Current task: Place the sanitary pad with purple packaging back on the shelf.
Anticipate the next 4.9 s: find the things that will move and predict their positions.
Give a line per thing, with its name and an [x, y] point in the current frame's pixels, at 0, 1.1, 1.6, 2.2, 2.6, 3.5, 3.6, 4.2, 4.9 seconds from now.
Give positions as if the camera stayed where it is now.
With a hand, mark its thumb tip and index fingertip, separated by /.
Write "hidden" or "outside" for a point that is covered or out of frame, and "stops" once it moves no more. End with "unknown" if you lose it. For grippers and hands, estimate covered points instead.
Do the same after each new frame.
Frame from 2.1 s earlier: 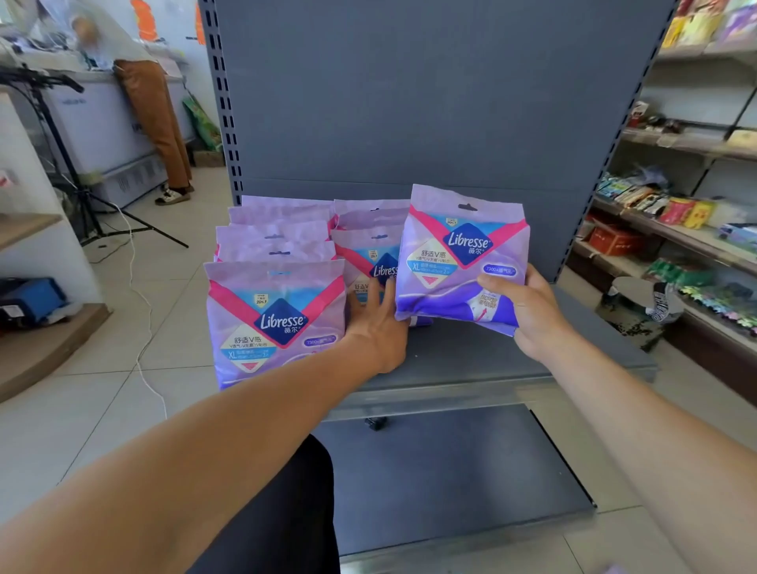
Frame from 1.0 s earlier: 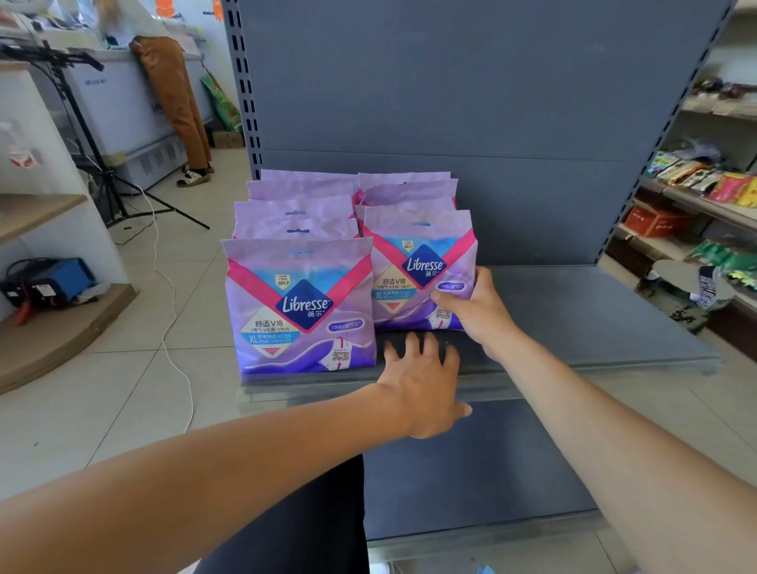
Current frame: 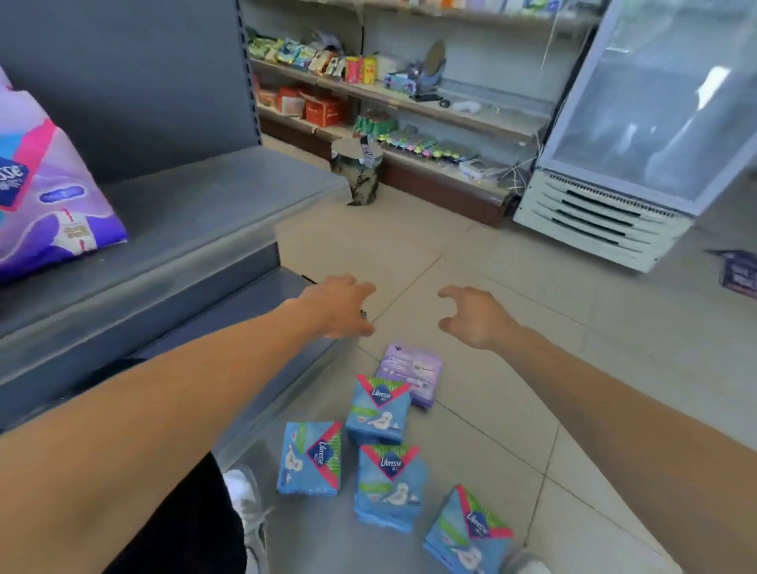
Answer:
purple Libresse pad pack: [409, 373] [414, 370] [433, 299] [438, 170] [324, 144] [63, 127] [42, 136] [61, 210] [70, 225]
left hand: [375, 323]/[373, 281] [402, 373]/[404, 350] [421, 310]/[421, 276] [471, 249]/[431, 159] [320, 185]/[300, 123] outside outside [37, 261]/[35, 174] outside
right hand: [440, 321]/[440, 292] [417, 378]/[437, 363] [438, 309]/[474, 283] [421, 191]/[453, 168] [292, 172]/[311, 133] [73, 168]/[78, 43] [60, 172]/[57, 62] [84, 228]/[65, 142] [82, 241]/[72, 165]

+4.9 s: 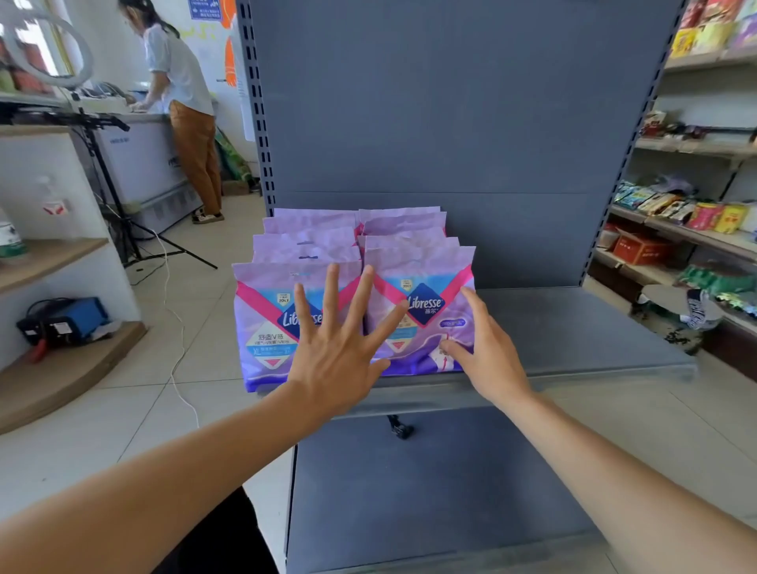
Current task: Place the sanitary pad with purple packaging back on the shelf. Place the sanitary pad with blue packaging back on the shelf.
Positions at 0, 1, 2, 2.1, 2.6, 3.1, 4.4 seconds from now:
blue Libresse pad pack: hidden hidden hidden hidden hidden outside [711, 477]
left hand: [389, 357]/[398, 294] [419, 379]/[423, 327] outside outside outside outside [694, 472]/[674, 450]
right hand: [441, 340]/[462, 289] [451, 383]/[458, 354] outside outside outside outside outside

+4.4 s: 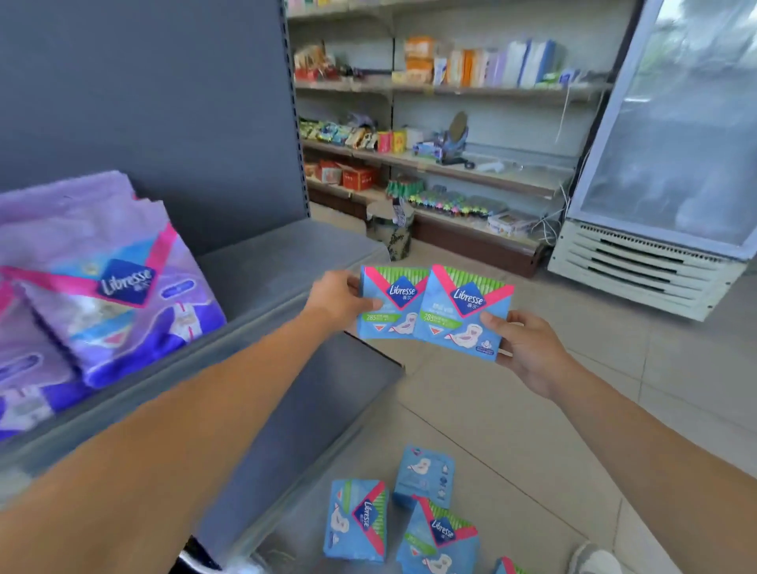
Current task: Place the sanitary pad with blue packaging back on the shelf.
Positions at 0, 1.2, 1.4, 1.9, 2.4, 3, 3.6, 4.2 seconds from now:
blue Libresse pad pack: [464, 311] [244, 99] [238, 116] [243, 149] [245, 189] [240, 201] [194, 213] [190, 212]
blue Libresse pad pack: [393, 302] [144, 104] [157, 125] [179, 185] [183, 221] [180, 216] [185, 190] [185, 190]
left hand: [381, 304]/[368, 297] [115, 91]/[85, 80] [133, 115]/[104, 103] [155, 179]/[147, 150] [146, 205]/[148, 202] [189, 167]/[183, 170] [176, 205]/[174, 186] [183, 201]/[172, 189]
right hand: [479, 314]/[494, 319] [261, 100]/[273, 105] [255, 120]/[268, 120] [260, 153]/[271, 149] [260, 190]/[271, 187] [252, 200]/[263, 198] [209, 218]/[220, 209] [224, 222]/[230, 218]

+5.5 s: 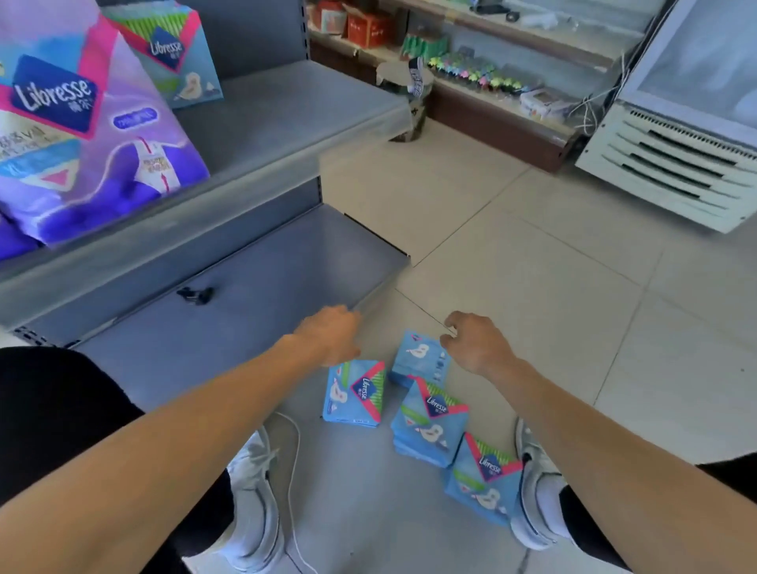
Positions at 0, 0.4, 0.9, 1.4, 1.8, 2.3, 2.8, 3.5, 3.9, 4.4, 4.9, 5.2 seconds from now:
blue Libresse pad pack: [355, 392] [358, 384] [357, 374] [377, 396] [407, 394] [423, 400] [427, 399] [435, 381] [432, 383] [402, 372] [389, 318] [361, 178]
blue Libresse pad pack: hidden hidden hidden [335, 403] [354, 390] [355, 391] [361, 389] [366, 381] [365, 376] [363, 369] [346, 319] [350, 97]
left hand: [357, 347]/[354, 324] [344, 391]/[333, 362] [344, 385]/[333, 354] [344, 381]/[379, 358] [338, 389]/[336, 351] [344, 403]/[329, 383] [348, 401]/[340, 388] [340, 379]/[351, 370] [353, 378]/[350, 350] [369, 349]/[378, 354] [375, 301]/[331, 272] [328, 132]/[283, 88]
right hand: [445, 336]/[447, 324] [378, 379]/[390, 374] [358, 380]/[385, 344] [381, 387]/[390, 369] [412, 386]/[421, 379] [428, 393]/[439, 386] [432, 391]/[442, 385] [451, 377]/[453, 376] [446, 378]/[449, 376] [416, 368]/[420, 362] [407, 311]/[414, 296] [384, 159]/[390, 145]

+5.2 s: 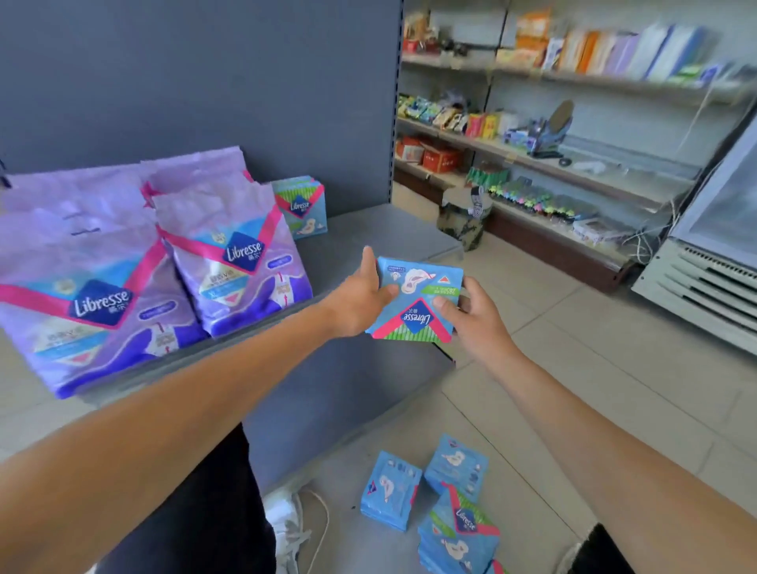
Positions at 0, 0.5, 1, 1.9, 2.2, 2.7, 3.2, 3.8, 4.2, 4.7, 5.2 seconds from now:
blue Libresse pad pack: [416, 302] [360, 227] [324, 236] [307, 230] [307, 213] stops
blue Libresse pad pack: [414, 263] [348, 184] [316, 194] [308, 186] [299, 191] stops
blue Libresse pad pack: [458, 533] [458, 533] [458, 533] [458, 533] [458, 533] [458, 533] [458, 533] [458, 533] [460, 517] [474, 529] [516, 554]
blue Libresse pad pack: hidden hidden hidden hidden hidden hidden hidden hidden hidden [435, 529] [451, 532]
left hand: [396, 282]/[371, 249] [323, 228]/[314, 211] [303, 224]/[296, 195] [297, 208]/[294, 195] [330, 219]/[326, 205] [376, 271]/[374, 248] [409, 372]/[412, 349] [427, 487]/[425, 457] [445, 523]/[437, 478] [436, 515]/[441, 498] [444, 531]/[437, 503]
right hand: [433, 300]/[439, 289] [368, 214]/[374, 199] [333, 219]/[326, 188] [319, 214]/[311, 185] [343, 230]/[346, 196] [403, 266]/[405, 250] [463, 384]/[467, 358] [485, 513]/[498, 498] [473, 535]/[498, 547] [482, 525]/[499, 534] [530, 554]/[540, 559]

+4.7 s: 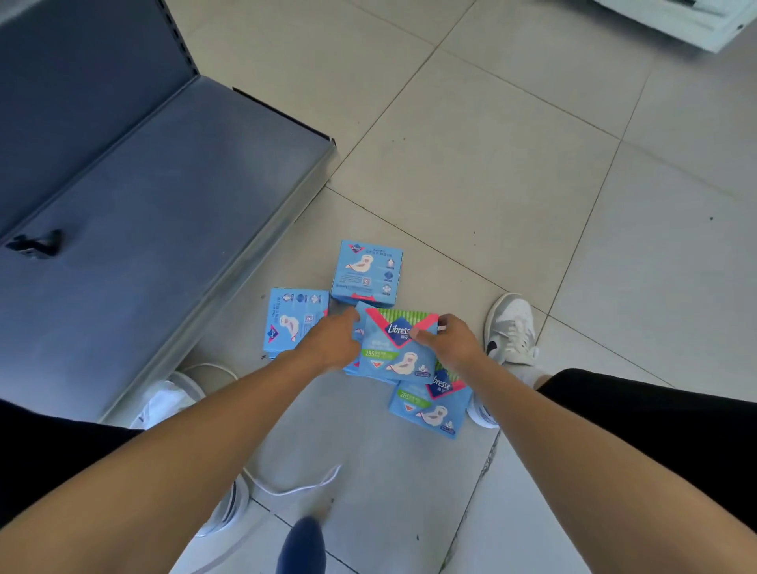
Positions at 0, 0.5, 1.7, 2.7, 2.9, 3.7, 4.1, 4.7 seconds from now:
blue Libresse pad pack: [397, 344] [448, 350] [268, 134] outside outside outside outside outside
blue Libresse pad pack: [357, 353] [376, 346] [144, 117] hidden hidden outside outside outside
left hand: [355, 340]/[358, 319] [369, 349]/[356, 323] [136, 136]/[111, 45] unknown
right hand: [407, 330]/[427, 329] [462, 339]/[472, 335] [281, 87]/[322, 69] unknown

